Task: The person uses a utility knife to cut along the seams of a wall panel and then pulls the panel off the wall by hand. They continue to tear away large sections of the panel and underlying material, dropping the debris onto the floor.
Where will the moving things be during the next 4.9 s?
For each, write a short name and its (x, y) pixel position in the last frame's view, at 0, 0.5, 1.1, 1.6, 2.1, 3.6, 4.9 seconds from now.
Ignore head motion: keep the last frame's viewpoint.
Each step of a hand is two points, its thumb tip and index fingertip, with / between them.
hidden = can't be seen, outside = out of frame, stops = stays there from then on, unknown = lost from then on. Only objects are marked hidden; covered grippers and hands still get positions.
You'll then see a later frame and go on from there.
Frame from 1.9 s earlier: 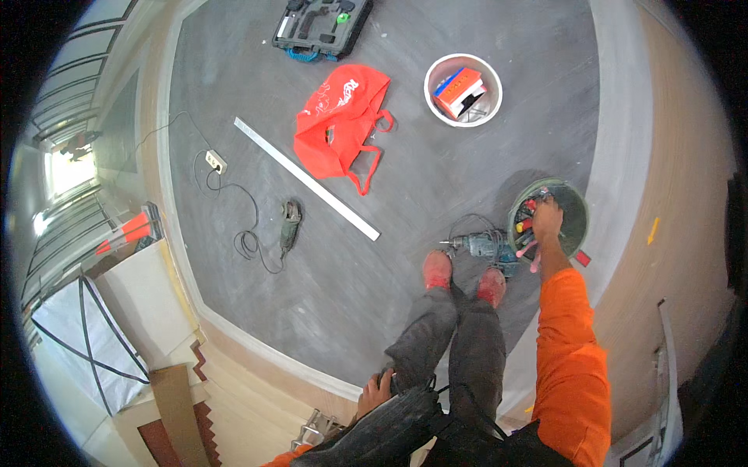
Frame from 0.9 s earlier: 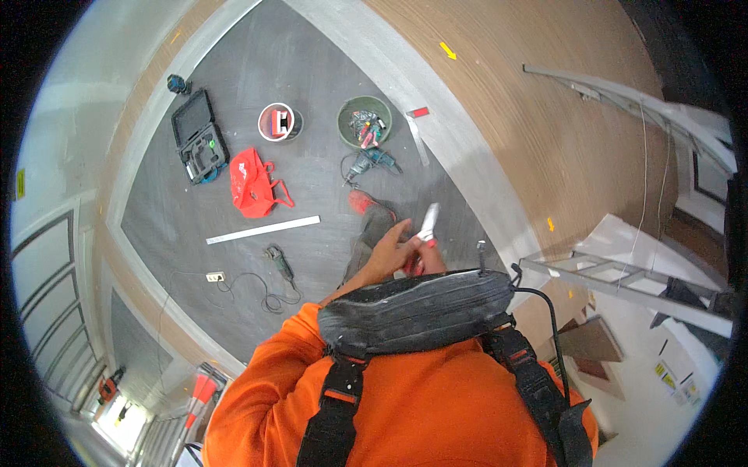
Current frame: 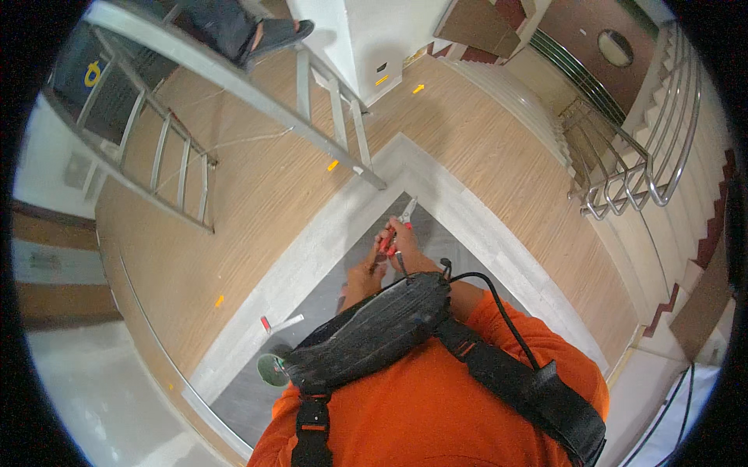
red-handled metal snips: (396, 229) (426, 136) (476, 80) (479, 23) outside outside outside
left hand: (381, 268)/(378, 240) (424, 148)/(412, 150) (467, 88)/(459, 89) (467, 28)/(462, 28) outside outside outside
right hand: (385, 218)/(382, 226) (422, 141)/(418, 144) (466, 87)/(462, 86) (480, 22)/(473, 21) outside outside outside

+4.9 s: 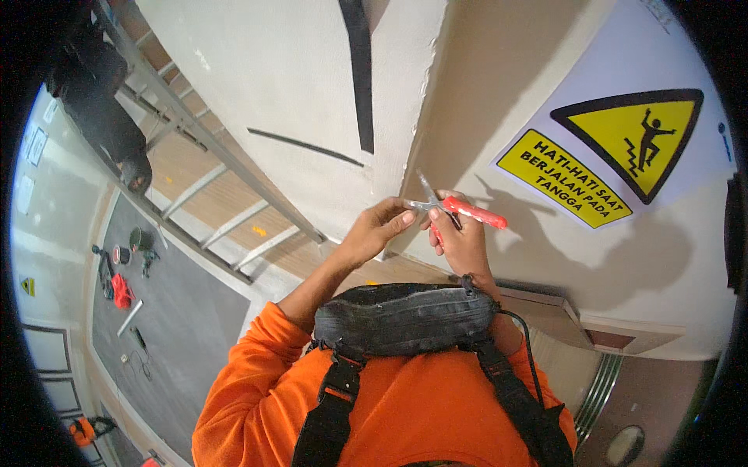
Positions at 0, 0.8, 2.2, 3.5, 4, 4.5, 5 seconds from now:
red-handled metal snips: (445, 207) (426, 206) (433, 177) (444, 191) (415, 215) (402, 207) (393, 213)
left hand: (412, 212)/(413, 213) (414, 214)/(438, 217) (410, 109)/(319, 61) (401, 196)/(404, 179) (406, 247)/(397, 217) (389, 246)/(392, 194) (380, 220)/(395, 199)
right hand: (434, 210)/(432, 197) (423, 217)/(419, 210) (430, 188)/(426, 188) (439, 203)/(438, 198) (404, 222)/(411, 208) (386, 216)/(392, 213) (367, 213)/(387, 205)

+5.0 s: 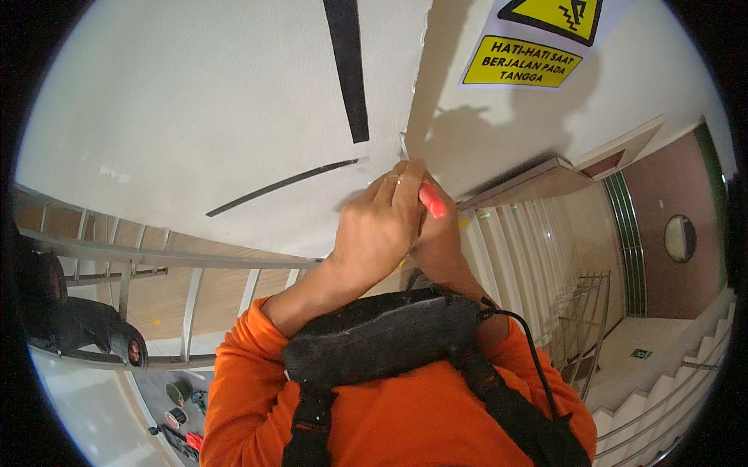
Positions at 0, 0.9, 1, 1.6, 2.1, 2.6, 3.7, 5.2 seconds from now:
red-handled metal snips: (421, 181) (451, 193) (438, 189) (365, 171) (410, 161) (392, 168) (405, 161) (389, 164)
left hand: (416, 196)/(423, 166) (487, 200)/(468, 183) (488, 198)/(462, 203) (354, 152)/(359, 158) (392, 182)/(413, 205) (387, 176)/(411, 177) (396, 173)/(429, 189) (421, 186)/(385, 175)
right hand: (393, 200)/(402, 180) (399, 231)/(404, 207) (393, 245)/(395, 217) (355, 175)/(345, 180) (399, 201)/(396, 204) (395, 190)/(388, 191) (394, 199)/(387, 199) (410, 185)/(390, 179)

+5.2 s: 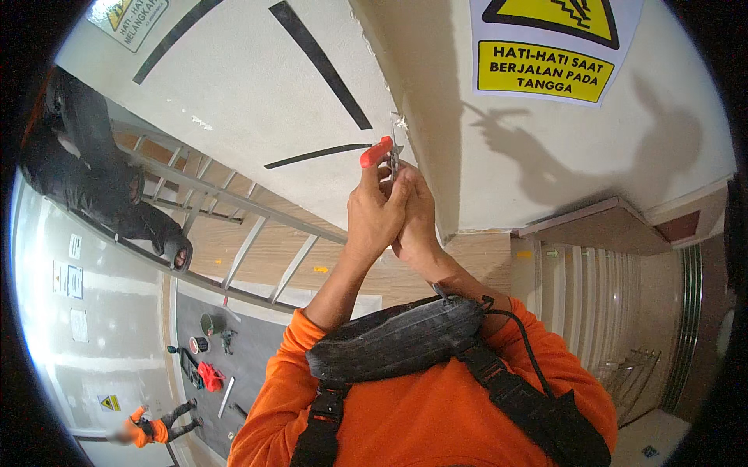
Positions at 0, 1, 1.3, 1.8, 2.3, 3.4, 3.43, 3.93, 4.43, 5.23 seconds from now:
red-handled metal snips: (388, 153) (410, 144) (397, 151) (395, 155) (408, 177) (457, 174) (458, 174) (479, 166) (471, 223) (362, 348)
left hand: (407, 174)/(388, 163) (428, 172)/(396, 141) (395, 182)/(413, 189) (391, 191)/(397, 172) (385, 211)/(376, 180) (408, 137)/(395, 144) (406, 134)/(394, 143) (461, 147)/(453, 159) (469, 251)/(456, 249) (366, 337)/(374, 348)
right hand: (402, 173)/(390, 166) (426, 151)/(411, 150) (401, 169)/(381, 171) (399, 168)/(386, 164) (425, 190)/(422, 188) (467, 181)/(464, 194) (467, 183)/(465, 194) (480, 181)/(477, 189) (480, 224)/(479, 232) (436, 256)/(423, 267)

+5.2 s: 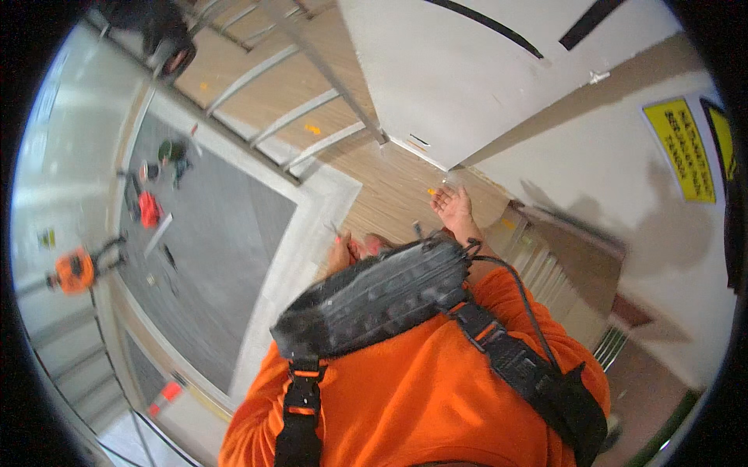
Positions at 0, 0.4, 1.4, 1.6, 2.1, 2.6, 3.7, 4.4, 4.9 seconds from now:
red-handled metal snips: (340, 239) (298, 229) (313, 212) (317, 216) (315, 212) (317, 206) (320, 203) (316, 214) (310, 217)
smaller torn white drywall piece: hidden hidden (425, 147) (425, 147) (419, 143) (422, 142) (410, 139) (400, 136) (367, 179)
left hand: (350, 229)/(353, 244) (306, 232)/(304, 241) (310, 225)/(305, 225) (311, 226)/(306, 227) (311, 223)/(305, 223) (307, 218)/(301, 218) (313, 215)/(306, 214) (311, 225)/(303, 225) (305, 226)/(299, 226)
right hand: (463, 185)/(444, 188) (434, 183)/(418, 174) (438, 152)/(431, 143) (434, 153)/(430, 139) (435, 150)/(431, 136) (436, 148)/(429, 138) (411, 141)/(413, 143) (396, 139)/(395, 146) (364, 182)/(370, 185)

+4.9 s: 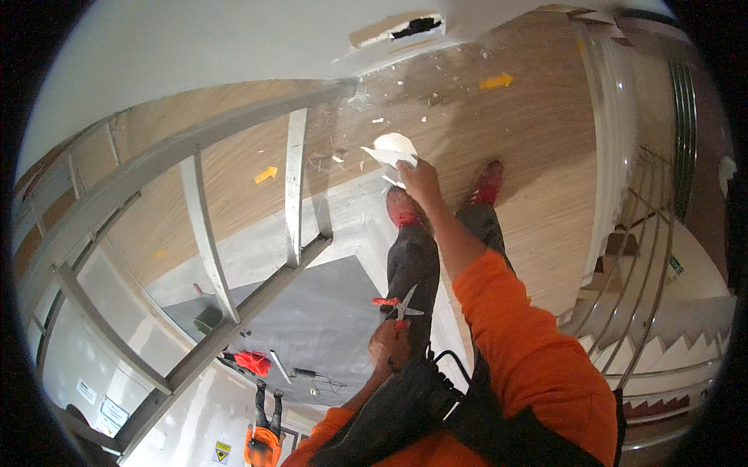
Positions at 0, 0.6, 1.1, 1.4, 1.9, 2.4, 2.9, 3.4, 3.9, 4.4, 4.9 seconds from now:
red-handled metal snips: (399, 309) (398, 313) (401, 317) (408, 318) (381, 186) (376, 191) stops
larger torn white drywall piece: hidden hidden hidden hidden (398, 43) (385, 38) (379, 32) (388, 32) (375, 43) (377, 71) (391, 134)
left hand: (406, 324)/(398, 328) (406, 329)/(397, 333) (408, 329)/(401, 336) (412, 326)/(405, 333) (380, 197)/(370, 199) (390, 55)/(395, 34) (389, 19)/(384, 7) (389, 31)/(385, 21) (390, 39)/(385, 33) (372, 108)/(370, 107) (374, 131)/(375, 120)
right hand: (398, 169)/(407, 159) (370, 42)/(379, 17) (363, 62)/(370, 28) (367, 52)/(366, 29) (377, 57)/(375, 33) (384, 27)/(380, 8) (376, 35)/(373, 13) (382, 35)/(382, 17) (385, 40)/(385, 27) (393, 103)/(398, 101) (403, 126)/(399, 114)

